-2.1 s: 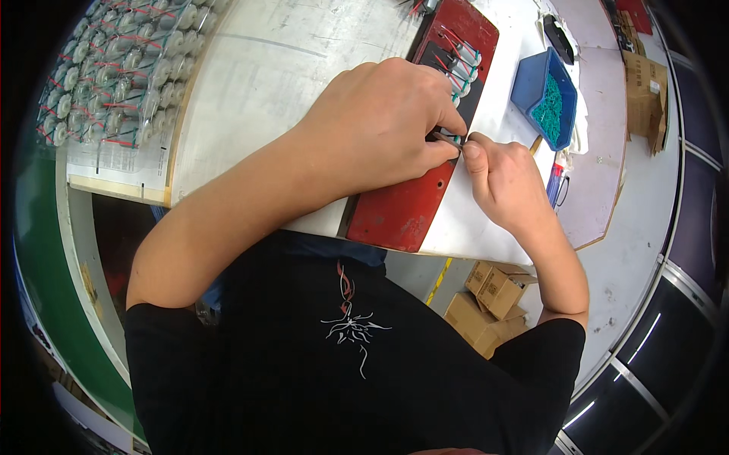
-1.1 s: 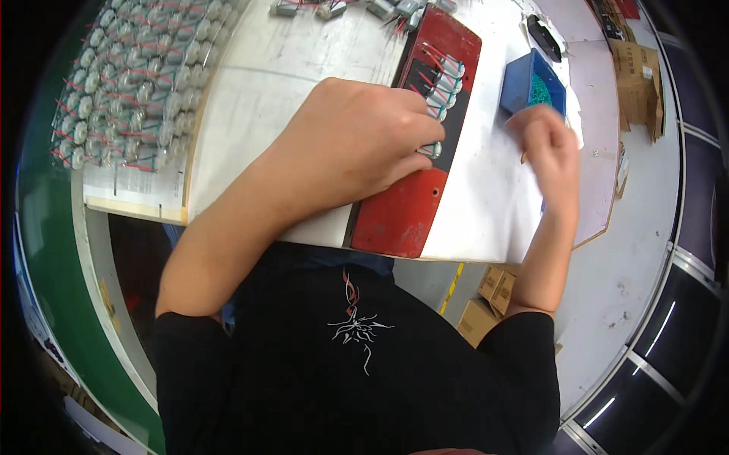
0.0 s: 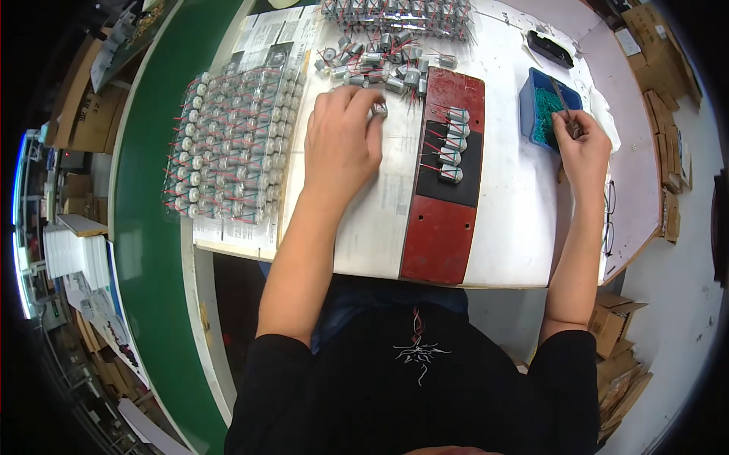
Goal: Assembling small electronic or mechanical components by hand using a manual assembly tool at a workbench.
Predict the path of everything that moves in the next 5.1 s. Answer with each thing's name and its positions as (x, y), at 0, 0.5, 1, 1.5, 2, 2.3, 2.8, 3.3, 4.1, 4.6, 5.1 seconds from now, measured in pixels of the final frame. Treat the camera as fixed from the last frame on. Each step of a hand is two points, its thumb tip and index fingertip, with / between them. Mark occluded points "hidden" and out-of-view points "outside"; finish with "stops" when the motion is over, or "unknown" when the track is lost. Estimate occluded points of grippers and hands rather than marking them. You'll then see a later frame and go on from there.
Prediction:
flat screwdriver with brown handle: (568, 117) (581, 118) (576, 128) (504, 183) (514, 183) (504, 160) (498, 175) (499, 176) (501, 178) (499, 175) (506, 182)
small silver motor with wires: (377, 109) (380, 104) (449, 188) (457, 180) (457, 180) (454, 183) (465, 201) stops
small green rubber band: hidden hidden hidden hidden (467, 195) (478, 179) (475, 197) stops
left hand: (380, 125)/(379, 106) (372, 114)/(379, 94) (435, 197)/(444, 180) (454, 214)/(459, 200) (452, 204)/(451, 189) (445, 196)/(447, 176) (461, 211)/(458, 193) stops
right hand: (557, 117)/(561, 119) (561, 114)/(563, 111) (540, 128)/(541, 122) (465, 209)/(469, 201) (476, 196)/(477, 186) (483, 181)/(485, 175) (480, 198)/(484, 194) (476, 200)/(485, 193) (480, 199)/(486, 192) stops

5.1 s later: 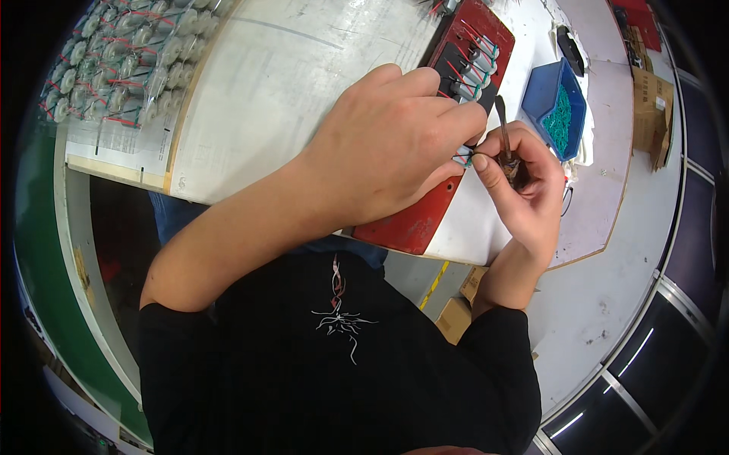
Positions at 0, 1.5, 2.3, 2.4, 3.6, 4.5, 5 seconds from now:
flat screwdriver with brown handle: (508, 152) (519, 139) (410, 222) (410, 219) (518, 152) (511, 146) (510, 141)
left hand: (449, 166)/(457, 141) (485, 153)/(490, 144) (442, 93)/(452, 78) (441, 92)/(451, 77) (443, 148)/(470, 144) (439, 162)/(454, 147) (445, 158)/(457, 147)
right hand: (472, 159)/(485, 156) (484, 157)/(490, 141) (439, 211)/(430, 196) (437, 210)/(429, 194) (470, 159)/(462, 147) (480, 160)/(479, 145) (469, 157)/(473, 144)

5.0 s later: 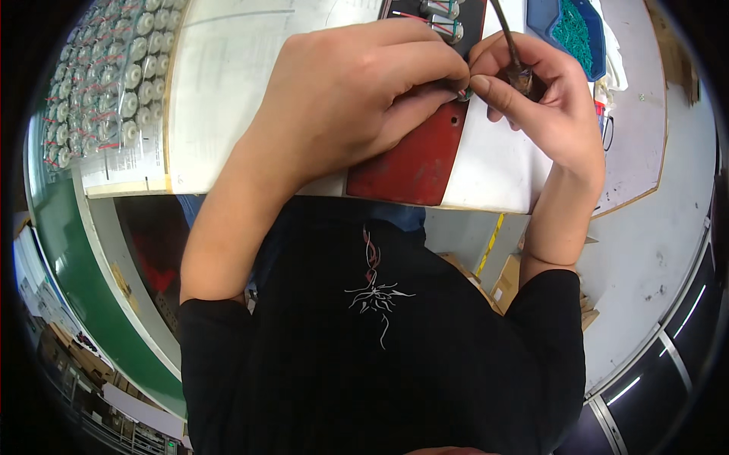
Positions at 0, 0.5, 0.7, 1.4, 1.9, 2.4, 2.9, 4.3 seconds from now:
flat screwdriver with brown handle: (515, 59) (522, 63) (520, 70) (513, 68) (511, 62) (535, 97) (482, 83) (573, 59)
small silver motor with wires: (461, 93) (468, 91) (469, 96) (469, 93) (463, 83) (468, 89) (469, 90) (433, 65)
left hand: (437, 91)/(446, 75) (451, 89)/(453, 71) (446, 90)/(447, 77) (445, 90)/(444, 77) (453, 98)/(456, 57) (457, 98)/(462, 74) (454, 93)/(459, 74) (417, 74)/(436, 48)
right hand: (472, 87)/(473, 71) (482, 80)/(477, 60) (477, 87)/(477, 69) (471, 85)/(475, 68) (470, 83)/(475, 71) (516, 110)/(518, 93) (473, 80)/(506, 97) (609, 48)/(537, 77)

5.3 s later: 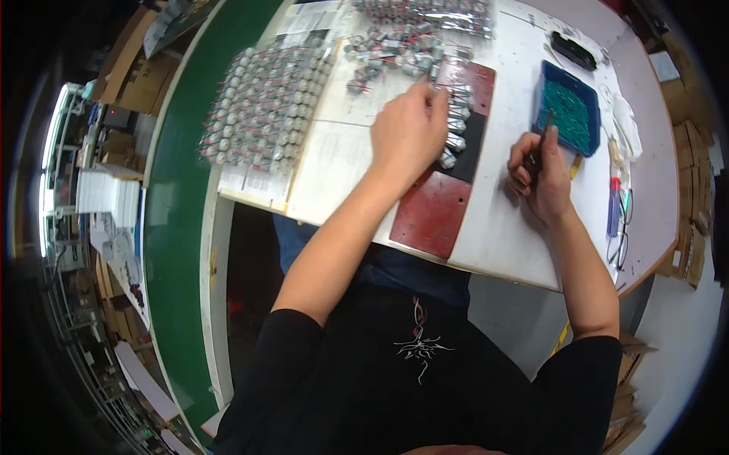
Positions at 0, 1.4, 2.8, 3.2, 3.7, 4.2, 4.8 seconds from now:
row of small silver motors: (457, 123) (234, 94) (224, 96) (224, 96) (224, 96) (224, 96) hidden
small silver motor with wires: (448, 159) (334, 129) (334, 129) (307, 93) (269, 46) (261, 60) hidden
left hand: (443, 95)/(431, 106) (237, 68)/(235, 74) (255, 95)/(250, 68) (338, 137)/(348, 111) (270, 59)/(278, 32) (248, 64)/(260, 51) (435, 91)/(441, 73)

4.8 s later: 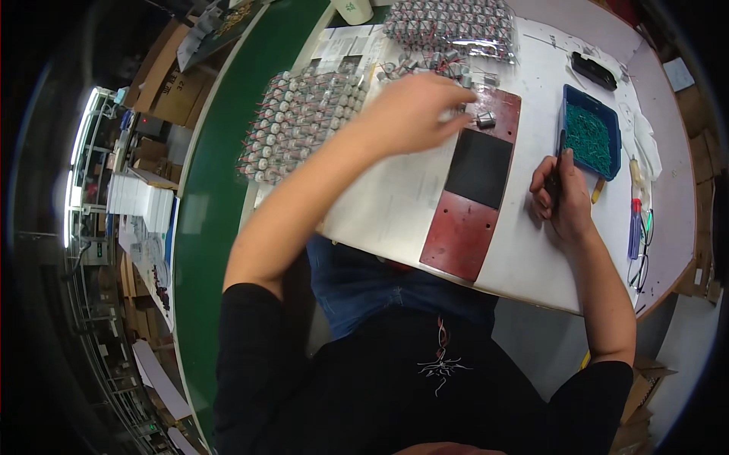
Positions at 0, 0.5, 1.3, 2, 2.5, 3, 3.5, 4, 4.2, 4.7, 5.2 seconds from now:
flat screwdriver with brown handle: (558, 171) (559, 174) (559, 173) (615, 163) (583, 128) (606, 135) (607, 134) (613, 138) (619, 138) (593, 145) (539, 163)
small silver motor with wires: (485, 119) (329, 59) hidden hidden hidden hidden hidden hidden hidden hidden hidden
small silver motor with wires: hidden hidden hidden hidden hidden (445, 126) (470, 140) (483, 159) (480, 158) (500, 178) (492, 178)
left hand: (464, 120)/(469, 102) (340, 63)/(345, 51) (288, 79)/(301, 64) (460, 106)/(460, 88) (443, 128)/(445, 118) (448, 127)/(441, 118) (463, 136)/(478, 127) (485, 157)/(489, 143) (483, 155)/(489, 146) (490, 178)/(493, 164) (485, 188)/(486, 170)
right hand: (568, 147)/(540, 187) (569, 151)/(542, 189) (572, 149)/(541, 188) (588, 150)/(577, 166) (583, 149)/(585, 140) (595, 137)/(596, 131) (596, 135)/(596, 129) (596, 135)/(598, 128) (601, 133)/(604, 128) (566, 145)/(564, 143) (513, 176)/(511, 175)

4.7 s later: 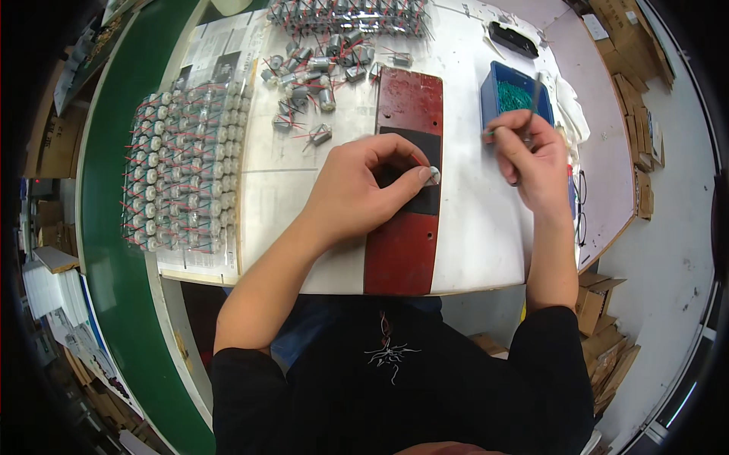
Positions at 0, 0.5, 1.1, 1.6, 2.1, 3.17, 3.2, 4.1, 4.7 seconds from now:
flat screwdriver with brown handle: (530, 125) (470, 151) (468, 154) (469, 155) (464, 151) (466, 149) (465, 150) (449, 165) (447, 162)
left hand: (418, 178)/(417, 160) (414, 189)/(413, 170) (410, 192)/(423, 182) (414, 183)/(417, 168) (416, 178)/(413, 161) (426, 175)/(416, 158) (427, 176)/(417, 158) (424, 177)/(426, 163) (424, 173)/(428, 161)
right hand: (499, 128)/(494, 124) (442, 169)/(439, 167) (440, 172)/(440, 171) (439, 172)/(437, 166) (435, 169)/(435, 162) (435, 164)/(437, 153) (436, 164)/(438, 153) (446, 165)/(469, 169) (443, 158)/(472, 170)

